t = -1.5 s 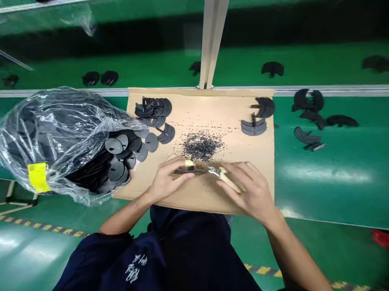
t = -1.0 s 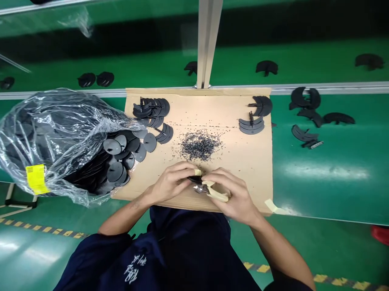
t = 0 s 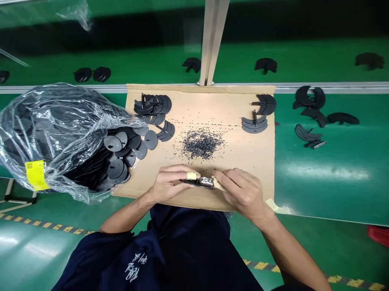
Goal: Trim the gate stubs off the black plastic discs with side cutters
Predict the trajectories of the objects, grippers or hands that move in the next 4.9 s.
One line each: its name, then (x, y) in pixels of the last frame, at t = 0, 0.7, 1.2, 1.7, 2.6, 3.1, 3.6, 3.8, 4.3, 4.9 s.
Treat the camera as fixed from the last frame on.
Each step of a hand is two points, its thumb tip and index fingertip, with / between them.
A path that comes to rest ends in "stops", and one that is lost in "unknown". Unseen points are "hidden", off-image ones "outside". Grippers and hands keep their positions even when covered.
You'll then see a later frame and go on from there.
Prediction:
side cutters with cream handles: (214, 183) (222, 172) (222, 172) (221, 172) (220, 167) stops
black plastic disc assembly: (196, 183) (153, 72) (122, 65) stops
black crescent plastic piece with stem: (192, 64) (192, 64) (195, 61) (194, 100) (203, 171) (209, 168) (198, 172) (198, 171) (202, 172) (198, 179)
black slotted plastic disc: hidden hidden hidden hidden (174, 164) (202, 173) (192, 173) (192, 173) (197, 174) (196, 179)
left hand: (195, 184)/(201, 177) (166, 87)/(168, 78) (193, 62)/(189, 57) (179, 96)/(188, 97) (169, 167)/(171, 162) (193, 176)/(202, 175) (188, 165)/(194, 155) (188, 164)/(193, 154) (191, 167)/(196, 156) (199, 180)/(203, 167)
right hand: (218, 176)/(211, 174) (217, 176)/(219, 156) unknown

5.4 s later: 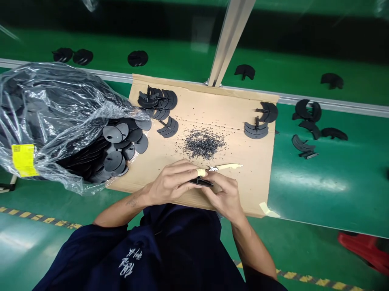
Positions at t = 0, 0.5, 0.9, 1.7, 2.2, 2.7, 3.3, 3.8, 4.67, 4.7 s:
side cutters with cream handles: (219, 168) (219, 168) (219, 168) (219, 168) (219, 168) (220, 175) (212, 182) (220, 175) (211, 191) (214, 190)
black crescent plastic piece with stem: (202, 182) (199, 183) (200, 180) (199, 180) (197, 184) (190, 174) (190, 177) (190, 177) (196, 177) (196, 176)
black slotted plastic disc: (199, 182) (197, 183) (198, 180) (197, 180) (195, 184) (190, 174) (189, 177) (189, 177) (195, 177) (195, 176)
left hand: (201, 184)/(211, 173) (202, 186)/(206, 175) (200, 180)/(205, 172) (201, 183)/(206, 172) (204, 193)/(210, 176) (194, 176)/(195, 169) (196, 181)/(198, 172) (199, 180)/(201, 171) (189, 170)/(202, 168) (189, 170)/(202, 168)
right hand: (200, 181)/(196, 178) (200, 184)/(194, 181) (197, 183)/(197, 181) (200, 182)/(195, 177) (200, 186)/(196, 181) (218, 178)/(220, 164) (209, 186)/(208, 171) (213, 177)/(213, 161) (211, 183)/(205, 177) (212, 184)/(207, 177)

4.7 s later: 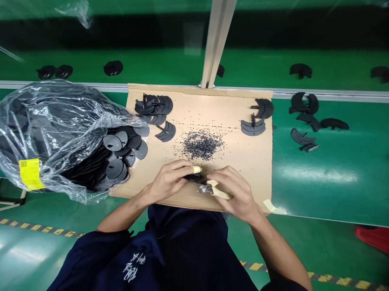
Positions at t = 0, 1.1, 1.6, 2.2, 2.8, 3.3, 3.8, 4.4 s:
side cutters with cream handles: (213, 190) (213, 185) (213, 183) (225, 173) stops
black crescent plastic piece with stem: (196, 178) (193, 184) (193, 185) (178, 138) (166, 47) (146, 61) stops
black slotted plastic disc: (194, 178) (193, 184) (193, 185) (178, 138) (166, 47) (146, 61) stops
black crescent plastic piece with stem: (221, 71) (221, 71) (221, 71) (221, 71) (221, 71) (183, 44) (191, 180) (199, 182)
left hand: (188, 172)/(201, 169) (194, 185)/(196, 177) (194, 187)/(194, 178) (167, 131)/(176, 131) (188, 61)/(185, 56) (196, 48)/(194, 48) (180, 170)/(180, 168) (144, 132)/(151, 124)
right hand: (212, 184)/(206, 178) (213, 178)/(208, 172) (217, 173)/(212, 175) (219, 174)/(222, 160) (234, 177)/(237, 162) (237, 176)/(238, 164) (191, 179)/(185, 166) (196, 179)/(192, 170)

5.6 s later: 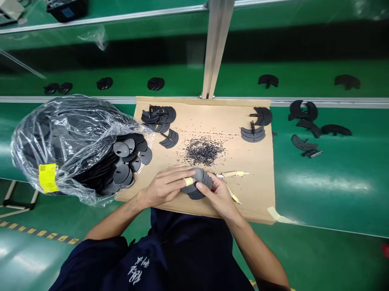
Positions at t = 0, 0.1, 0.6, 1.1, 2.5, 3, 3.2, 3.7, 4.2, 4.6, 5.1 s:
side cutters with cream handles: (227, 179) (227, 179) (227, 179) (227, 179) (227, 179) (227, 179) (227, 179) (228, 177) (210, 187) (211, 188) (214, 181)
black crescent plastic piece with stem: (202, 185) (201, 185) (201, 183) (199, 182) (196, 188) (195, 188) (191, 187) (189, 179) (191, 183) (191, 184) (186, 186)
left hand: (182, 181)/(194, 182) (181, 181)/(192, 182) (183, 182)/(195, 180) (196, 177)/(194, 176) (197, 190)/(204, 179) (199, 196)/(204, 182) (197, 189)/(198, 178) (196, 179)/(194, 172) (197, 186)/(197, 180) (196, 189)/(197, 181) (196, 189)/(196, 181)
right hand: (195, 182)/(195, 180) (194, 181)/(195, 181) (195, 180)/(197, 182) (195, 180)/(197, 180) (198, 189)/(191, 186) (196, 191)/(192, 188) (203, 192)/(202, 178) (227, 184)/(230, 167) (206, 192)/(206, 176) (208, 192)/(207, 177) (209, 184)/(209, 175)

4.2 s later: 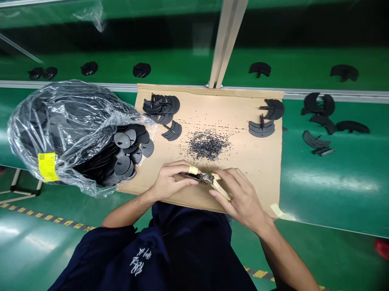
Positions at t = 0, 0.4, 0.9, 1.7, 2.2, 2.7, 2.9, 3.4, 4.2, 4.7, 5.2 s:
side cutters with cream handles: (215, 183) (216, 184) (219, 177) (205, 187) (219, 184) (218, 184) (217, 183) (214, 186) (241, 181) stops
black crescent plastic piece with stem: (194, 178) (195, 178) (190, 180) (200, 168) (201, 181) (200, 182) (199, 183) (197, 186) (185, 57) (176, 54) (176, 54)
black slotted plastic disc: (193, 178) (194, 178) (190, 180) (200, 168) (201, 181) (200, 182) (199, 183) (197, 186) (185, 57) (176, 54) (176, 54)
black crescent plastic piece with stem: (260, 69) (260, 69) (260, 69) (260, 69) (260, 69) (260, 69) (260, 69) (260, 69) (260, 69) (260, 69) (260, 53)
left hand: (201, 182)/(201, 175) (200, 185)/(201, 176) (199, 185)/(200, 176) (199, 169)/(199, 161) (198, 180)/(202, 175) (198, 179)/(202, 175) (197, 179)/(203, 176) (196, 180)/(201, 180) (189, 68)/(192, 73) (243, 104)/(241, 102) (262, 79)/(260, 71)
right hand: (210, 188)/(210, 172) (212, 187)/(211, 172) (213, 180)/(214, 170) (201, 190)/(201, 177) (215, 185)/(216, 171) (214, 186)/(216, 170) (215, 185)/(215, 169) (214, 185)/(213, 177) (235, 180)/(238, 168) (236, 185)/(241, 171) (239, 184)/(242, 171)

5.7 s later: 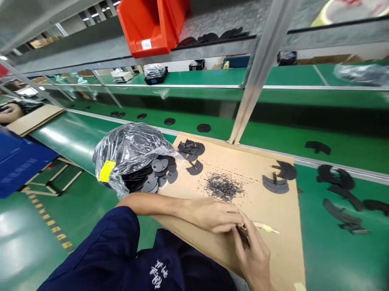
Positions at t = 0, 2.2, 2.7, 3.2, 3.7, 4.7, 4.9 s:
black crescent plastic piece with stem: (243, 232) hidden (224, 215) (222, 214) (218, 211) (219, 219) (210, 208)
black slotted plastic disc: hidden (182, 183) (213, 205) (216, 214) (214, 211) (215, 219) (208, 208)
left hand: (233, 225)/(238, 222) (181, 179)/(180, 178) (214, 202)/(220, 195) (215, 204)/(224, 201) (219, 215)/(223, 203) (221, 226)/(226, 212) (212, 211)/(215, 204)

